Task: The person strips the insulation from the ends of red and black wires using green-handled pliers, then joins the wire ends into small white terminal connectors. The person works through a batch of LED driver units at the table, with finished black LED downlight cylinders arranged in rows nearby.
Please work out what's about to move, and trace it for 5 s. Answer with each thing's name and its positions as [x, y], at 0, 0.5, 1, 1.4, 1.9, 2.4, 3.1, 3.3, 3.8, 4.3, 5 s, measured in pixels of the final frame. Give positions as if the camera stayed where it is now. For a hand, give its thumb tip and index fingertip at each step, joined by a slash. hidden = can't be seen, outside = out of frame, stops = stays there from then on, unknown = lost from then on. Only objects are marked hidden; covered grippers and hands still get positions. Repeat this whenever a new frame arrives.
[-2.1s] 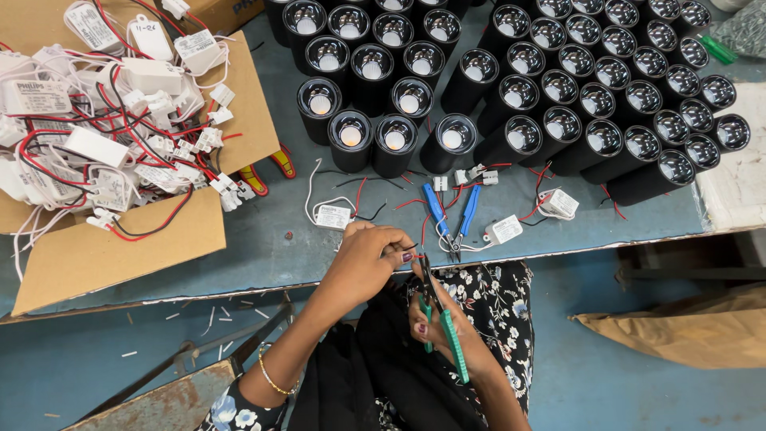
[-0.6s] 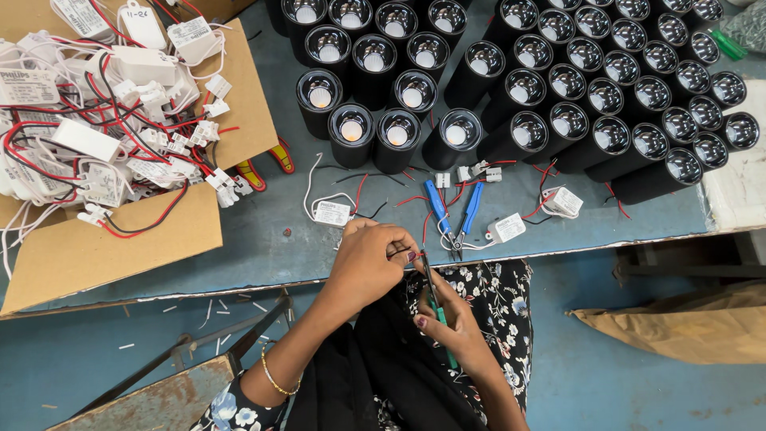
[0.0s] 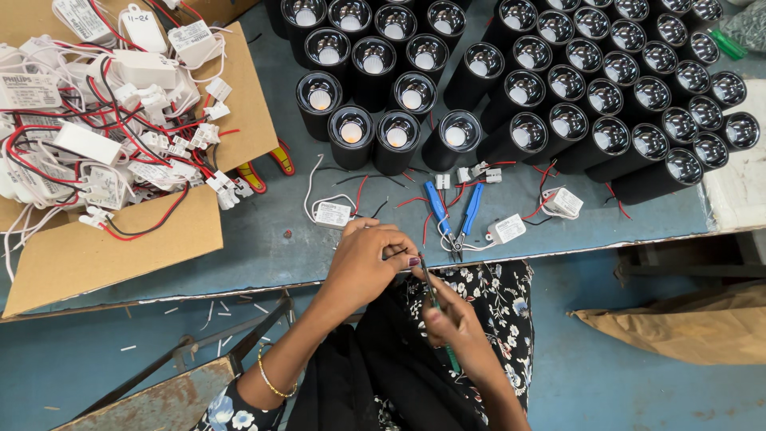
green-handled pliers: [439, 311] [431, 311] [433, 311] [434, 314] [532, 293] [433, 318] [421, 322] [423, 319] [429, 315] stops
left hand: [416, 260]/[414, 260] [412, 256]/[413, 258] [414, 255]/[412, 258] [413, 258]/[412, 257] [398, 256]/[401, 256] [400, 262]/[391, 248] [397, 259]/[404, 260] [396, 256]/[404, 256] [397, 260]/[402, 262] stops
right hand: [431, 313]/[420, 270] [482, 289]/[412, 271] [416, 320]/[410, 274] [428, 309]/[412, 278] [501, 296]/[498, 247] [412, 355]/[426, 272] [406, 349]/[412, 278] [408, 342]/[414, 276] [420, 316]/[412, 269] [432, 331]/[406, 274] [421, 326]/[402, 275]

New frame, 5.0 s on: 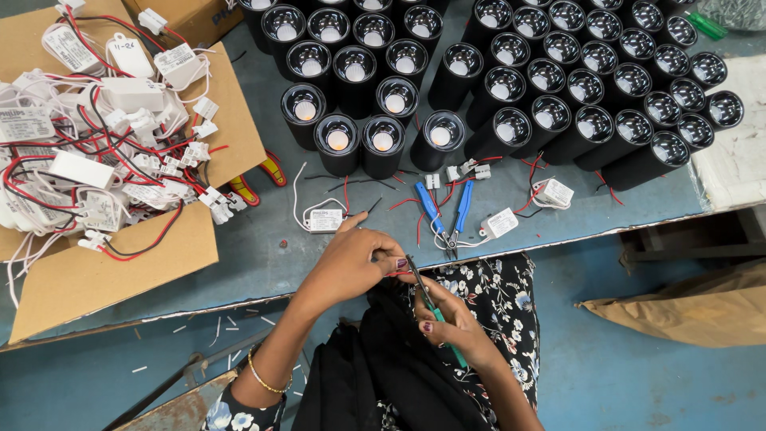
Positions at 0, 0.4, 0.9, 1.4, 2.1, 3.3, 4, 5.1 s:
green-handled pliers: [436, 311] [429, 314] [435, 313] [435, 312] [432, 308] [433, 310] [476, 287] [429, 300]
right hand: [424, 325]/[403, 276] [423, 319]/[401, 275] [430, 313]/[405, 275] [422, 328]/[405, 274] [417, 314]/[404, 273] [417, 315]/[399, 281] [461, 303]/[438, 253] [415, 284]/[413, 285]

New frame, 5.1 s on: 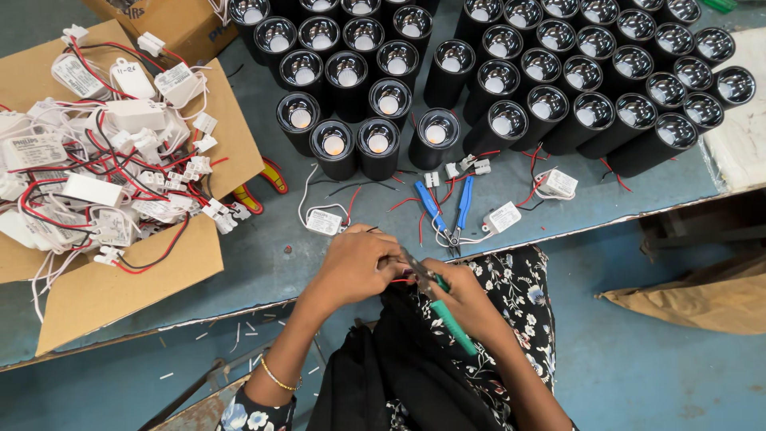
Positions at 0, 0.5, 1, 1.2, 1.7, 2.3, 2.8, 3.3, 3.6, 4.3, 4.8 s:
green-handled pliers: [436, 297] [453, 302] [469, 305] [467, 291] [462, 307] [525, 323] [500, 299] [465, 314] [458, 319] [448, 315] [451, 308]
white LED driver with printed label and wires: [323, 221] [323, 221] [323, 221] [323, 221] [323, 221] [297, 206] stops
small white LED driver with red and black wires: hidden hidden hidden hidden hidden hidden hidden [351, 225] [354, 224] [347, 218] [370, 273]
left hand: [401, 269]/[402, 267] [400, 279]/[401, 276] [409, 283]/[407, 278] [413, 250]/[396, 252] [409, 219]/[391, 238] [396, 208]/[379, 225] [387, 246]/[384, 239] [390, 273]/[386, 268] [384, 290]/[388, 276] [375, 273]/[378, 266] [408, 248]/[402, 242]
right hand: [422, 282]/[419, 283] [424, 285]/[427, 295] [438, 291]/[436, 304] [433, 280]/[431, 295] [426, 293]/[424, 305] [475, 302]/[469, 323] [451, 271]/[443, 270] [467, 298]/[457, 278] [451, 305]/[432, 288] [437, 324]/[424, 289] [433, 335]/[420, 266]

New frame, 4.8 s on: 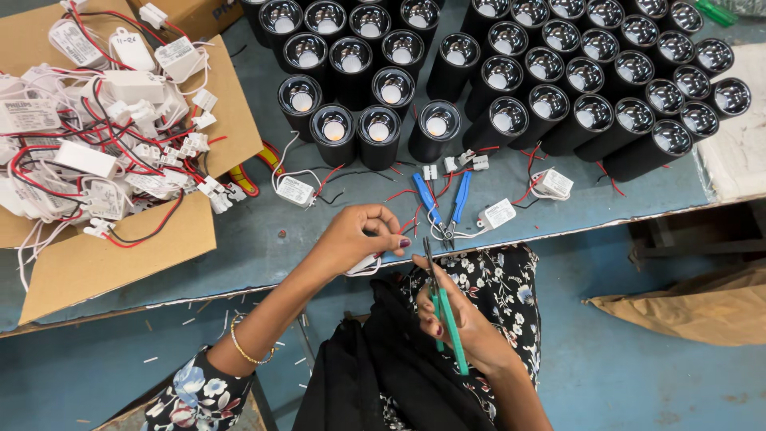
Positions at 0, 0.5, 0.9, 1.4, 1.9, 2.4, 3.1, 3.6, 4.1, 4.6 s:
green-handled pliers: [442, 302] [447, 304] [451, 308] [456, 308] [452, 310] [453, 314] [451, 322] stops
small white LED driver with red and black wires: [363, 263] [371, 272] [373, 273] [375, 274] [380, 278] [382, 285] [382, 290] [386, 294] hidden hidden
left hand: [402, 241]/[397, 235] [409, 251]/[415, 243] [411, 254]/[411, 248] [407, 249]/[415, 245] [408, 252]/[411, 253] [410, 255]/[418, 253] [415, 265]/[420, 266] [423, 267]/[426, 269] [425, 268]/[428, 271] [419, 272]/[423, 276]
right hand: [422, 327]/[413, 260] [430, 337]/[414, 259] [427, 338]/[416, 261] [429, 332]/[423, 261] [426, 339]/[418, 263] [429, 341]/[419, 270] [449, 327]/[411, 286] [464, 306]/[414, 284] [439, 338]/[424, 279] [451, 328]/[418, 288]

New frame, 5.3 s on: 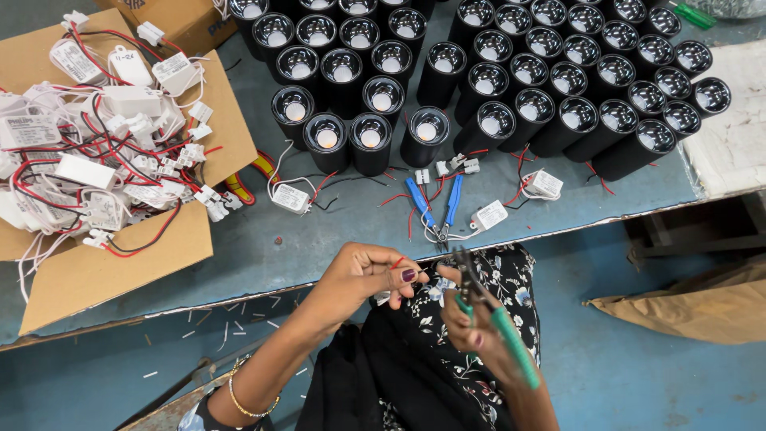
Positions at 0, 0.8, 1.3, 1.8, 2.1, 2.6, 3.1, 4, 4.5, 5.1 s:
green-handled pliers: [488, 311] [464, 335] [464, 339] [458, 341] [462, 340] [459, 333] [459, 331] [458, 330] [457, 329] [450, 327]
left hand: [409, 273]/[419, 275] [418, 282]/[424, 287] [418, 285]/[423, 291] [417, 281]/[423, 288] [416, 281]/[425, 287] [419, 279]/[424, 285] [413, 276]/[420, 282] [411, 274]/[416, 280] [412, 277]/[416, 283] [405, 275]/[411, 278]
right hand: [477, 308]/[442, 270] [445, 349]/[422, 287] [493, 372]/[419, 293] [455, 339]/[417, 290] [441, 354]/[420, 287] [448, 363]/[418, 294] [469, 316]/[421, 287] [436, 376]/[416, 283] [472, 322]/[414, 289] [455, 304]/[411, 300]

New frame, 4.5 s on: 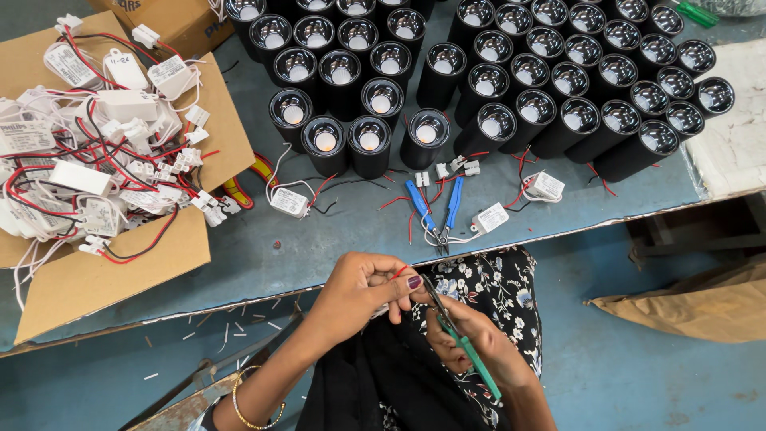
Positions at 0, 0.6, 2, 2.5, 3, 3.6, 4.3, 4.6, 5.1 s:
green-handled pliers: [458, 334] [451, 331] [440, 302] [428, 300] [434, 297] [435, 296] [432, 295] [432, 295] [437, 290]
small white LED driver with red and black wires: [379, 310] hidden hidden [334, 233] [334, 233] [336, 233] [337, 233] [338, 232] hidden
left hand: [412, 281]/[416, 287] [405, 279]/[411, 282] [391, 236]/[394, 233] [391, 239]/[395, 238] [398, 238]/[401, 239] [400, 245]/[401, 243] [406, 241]/[405, 246] [406, 244]/[406, 248] [400, 238]/[405, 244]
right hand: [473, 326]/[415, 293] [456, 308]/[412, 304] [414, 318]/[406, 269] [399, 315]/[393, 265] [410, 297]/[397, 265] [418, 288]/[399, 266] [414, 303]/[404, 267] [411, 301]/[408, 267] [434, 273]/[417, 288]

